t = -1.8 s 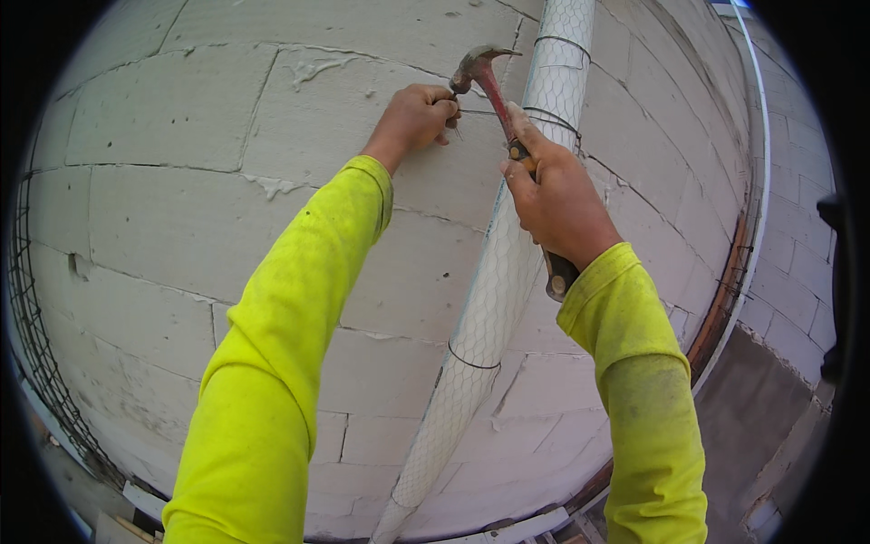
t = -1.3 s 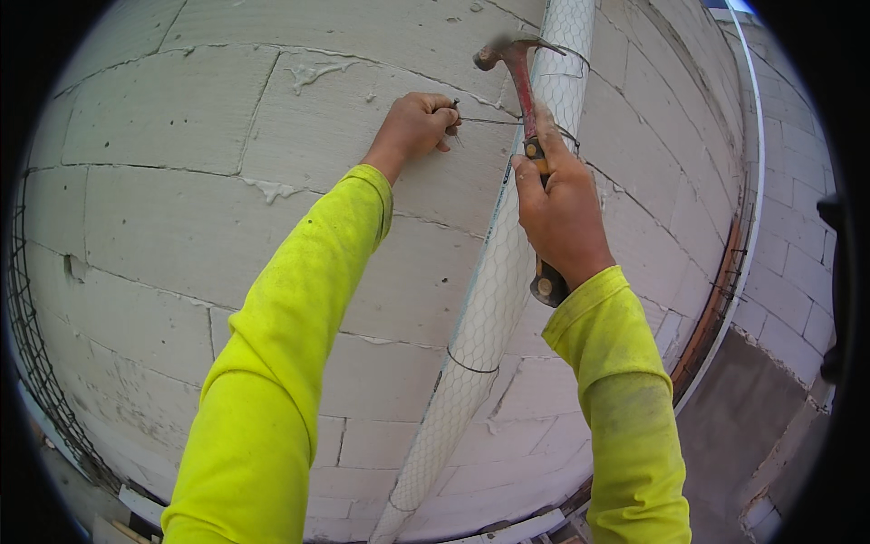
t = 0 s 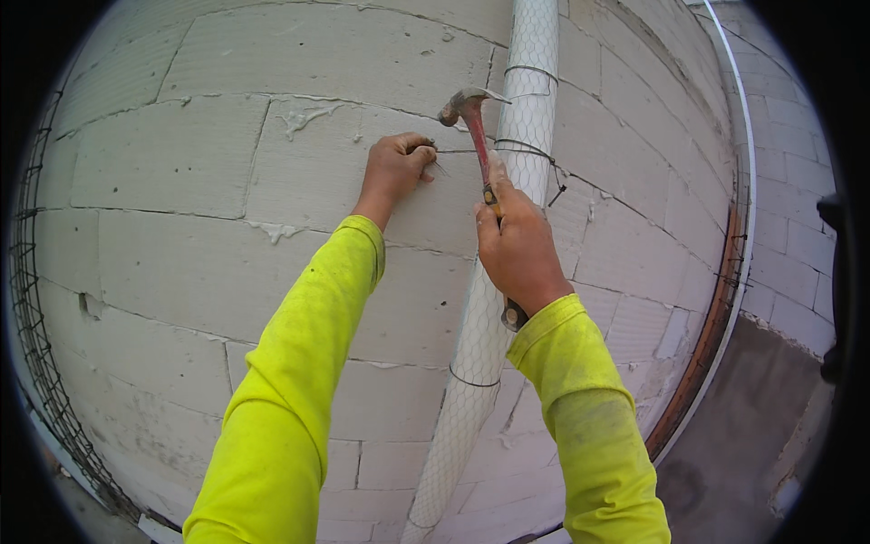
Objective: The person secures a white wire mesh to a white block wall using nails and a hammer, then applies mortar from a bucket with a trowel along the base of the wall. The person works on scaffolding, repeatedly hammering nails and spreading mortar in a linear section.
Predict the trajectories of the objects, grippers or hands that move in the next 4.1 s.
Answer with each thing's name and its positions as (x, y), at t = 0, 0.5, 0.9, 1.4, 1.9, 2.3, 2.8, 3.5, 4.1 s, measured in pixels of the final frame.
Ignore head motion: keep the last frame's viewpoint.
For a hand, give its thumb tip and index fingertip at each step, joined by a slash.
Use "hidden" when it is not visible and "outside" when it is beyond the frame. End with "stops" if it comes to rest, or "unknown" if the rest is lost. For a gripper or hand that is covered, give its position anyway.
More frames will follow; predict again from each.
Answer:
red-shafted claw hammer: (485, 170) (479, 176) (517, 187) (621, 209) (600, 210) (597, 217) (599, 228) (613, 219) (612, 228)
left hand: (430, 150)/(433, 151) (426, 151)/(425, 151) (424, 152)/(422, 153) (419, 150)/(418, 151) (419, 150)/(417, 150) (417, 151)/(415, 153) (422, 162)/(422, 150) (421, 159)/(423, 150) (423, 153)/(426, 141)
right hand: (483, 206)/(495, 158) (480, 206)/(491, 160) (520, 221)/(535, 174) (618, 231)/(624, 199) (604, 235)/(608, 198) (602, 243)/(607, 207) (598, 257)/(606, 219) (613, 248)/(619, 206) (613, 248)/(614, 213)

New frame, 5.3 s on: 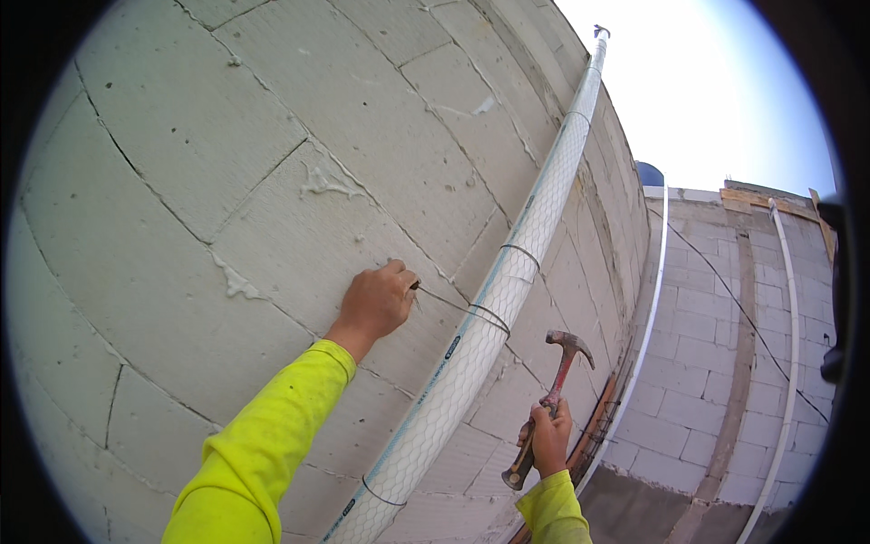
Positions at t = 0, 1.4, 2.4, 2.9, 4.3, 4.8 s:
red-shafted claw hammer: (553, 394) (527, 337) (523, 363) (532, 355) outside hidden
left hand: (411, 292)/(411, 281) (409, 276)/(410, 261) (429, 382)/(436, 361) (437, 393)/(440, 365) unknown
right hand: (536, 405)/(542, 405) (504, 344)/(504, 342) (498, 367)/(494, 359) (510, 360)/(494, 355) outside unknown

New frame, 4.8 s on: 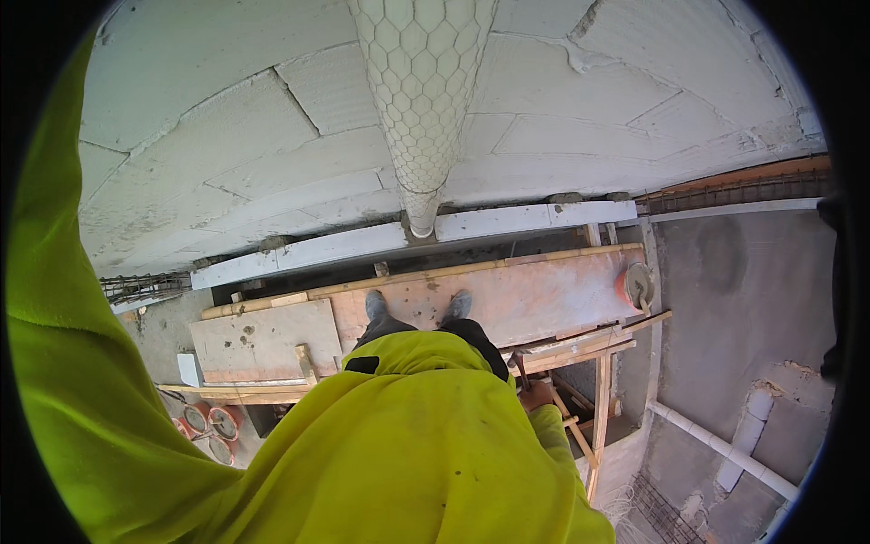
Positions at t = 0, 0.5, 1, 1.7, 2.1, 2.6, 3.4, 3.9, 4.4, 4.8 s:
red-shafted claw hammer: (523, 374) (512, 361) (461, 340) (467, 326) (467, 324) (515, 355) (500, 334) (491, 295) (428, 291) (375, 288)
right hand: (520, 389)/(524, 390) (503, 376)/(505, 377) (454, 345)/(453, 342) (464, 334)/(460, 330) (462, 332)/(460, 327) (503, 365)/(507, 364) (506, 356)/(513, 352) (511, 313)/(509, 302) (475, 278)/(468, 265) (447, 266)/(444, 256)

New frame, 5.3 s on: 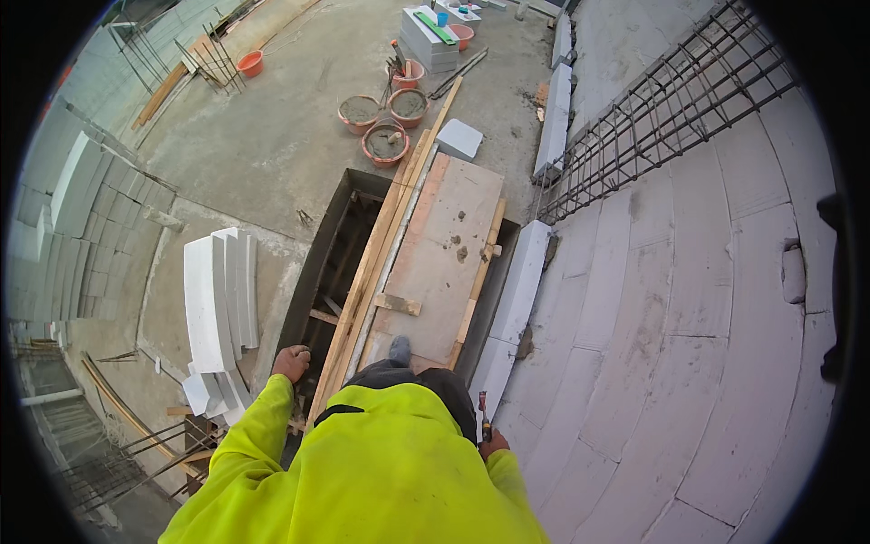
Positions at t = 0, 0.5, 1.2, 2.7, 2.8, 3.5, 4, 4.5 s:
red-shafted claw hammer: (485, 424) (510, 337) (533, 214) (484, 95) (481, 100) (460, 121) stops
orange mortar bucket: (386, 144) (386, 144) (386, 144) (386, 144) (386, 144) (385, 143) (392, 134) (433, 80)
wooden-handled trowel: (391, 139) (391, 139) (391, 139) (391, 139) (391, 139) (391, 139) (399, 125) (440, 77)
left hand: (306, 355)/(310, 353) (318, 331)/(321, 330) (355, 249)/(355, 253) (484, 179)/(480, 191) (475, 159)/(469, 169) (399, 130)/(392, 139) (375, 126)/(382, 129) (421, 62)/(422, 72)
right hand: (478, 441)/(489, 431) (505, 346)/(510, 346) (542, 210)/(533, 212) (486, 89)/(484, 95) (478, 96)/(477, 100) (482, 116)/(482, 118) (530, 115)/(531, 119) (561, 96)/(561, 102)

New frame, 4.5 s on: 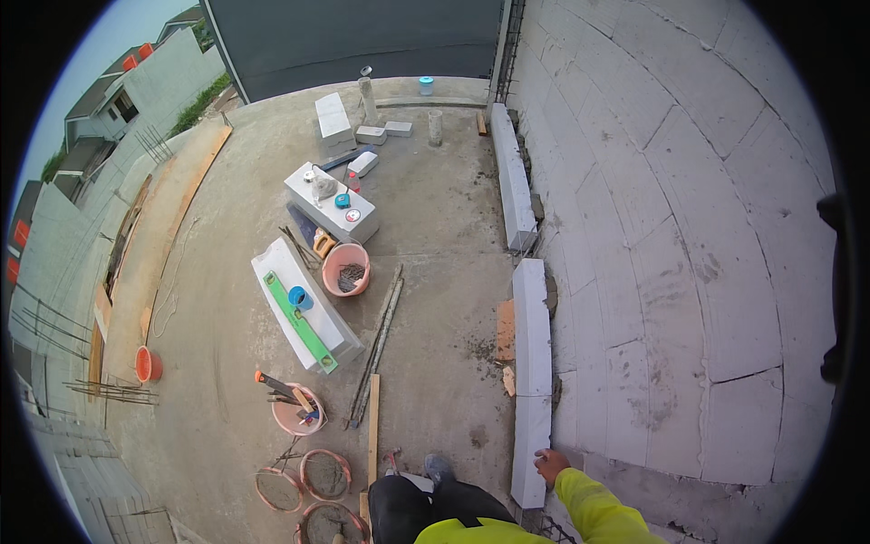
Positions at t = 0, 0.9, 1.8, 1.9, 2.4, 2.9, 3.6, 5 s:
orange mortar bucket: (333, 528) (356, 306) (425, 119) (436, 109) (470, 117) (465, 143) stops
wooden-handled trowel: (339, 537) (360, 318) (422, 132) (431, 122) (467, 129) (466, 153) (456, 157) (494, 140)
left hand: (303, 506)/(313, 508) (344, 324)/(333, 320) (411, 131)/(409, 132) (419, 117)/(418, 121) (454, 128)/(454, 128) (436, 148)/(437, 150) (441, 149)/(444, 152) (441, 151)/(444, 153)
right hand: (533, 463)/(535, 457) (550, 321)/(552, 319) (513, 234)/(513, 240) (502, 224)/(503, 230) (502, 170)/(505, 175) (456, 156)/(465, 160) (449, 159)/(454, 163) (495, 144)/(500, 142)

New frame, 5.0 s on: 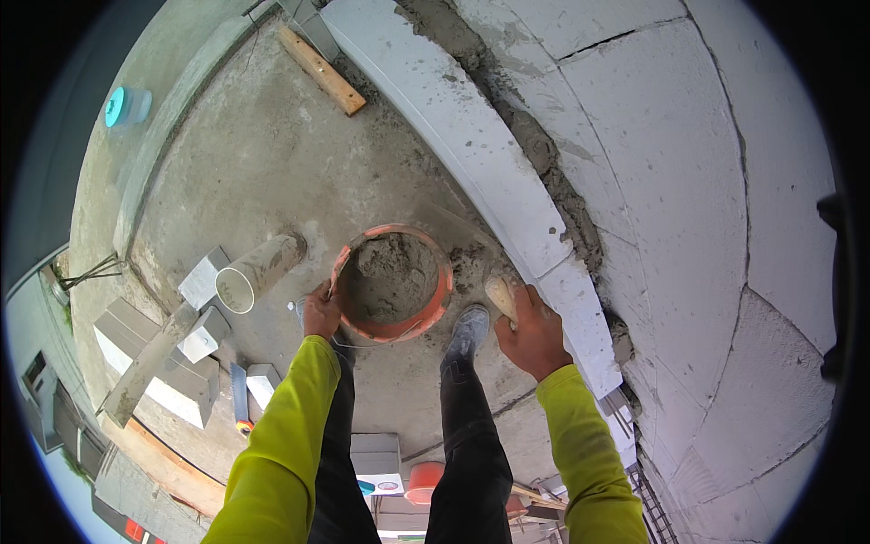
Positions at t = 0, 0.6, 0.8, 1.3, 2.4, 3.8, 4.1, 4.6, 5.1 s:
orange mortar bucket: (391, 283) (419, 290) (422, 286) (390, 280) (405, 277) (392, 279) stops
wooden-handled trowel: (487, 272) (415, 320) (399, 320) (460, 310) (490, 295) (504, 127) (522, 131) (482, 97) (457, 100)
left hand: (339, 296)/(342, 280) (360, 300)/(361, 286) (365, 297)/(366, 284) (332, 294)/(332, 275) (347, 287)/(350, 277) (307, 452)/(283, 419) (279, 447)/(257, 416) (263, 453)/(242, 422) (252, 454)/(232, 425)
right hand: (509, 311)/(514, 275) (432, 347)/(439, 320) (400, 347)/(404, 325) (467, 356)/(469, 318) (504, 329)/(511, 300) (492, 169)/(503, 145) (523, 173)/(528, 158) (472, 124)/(484, 104) (442, 144)/(456, 113)

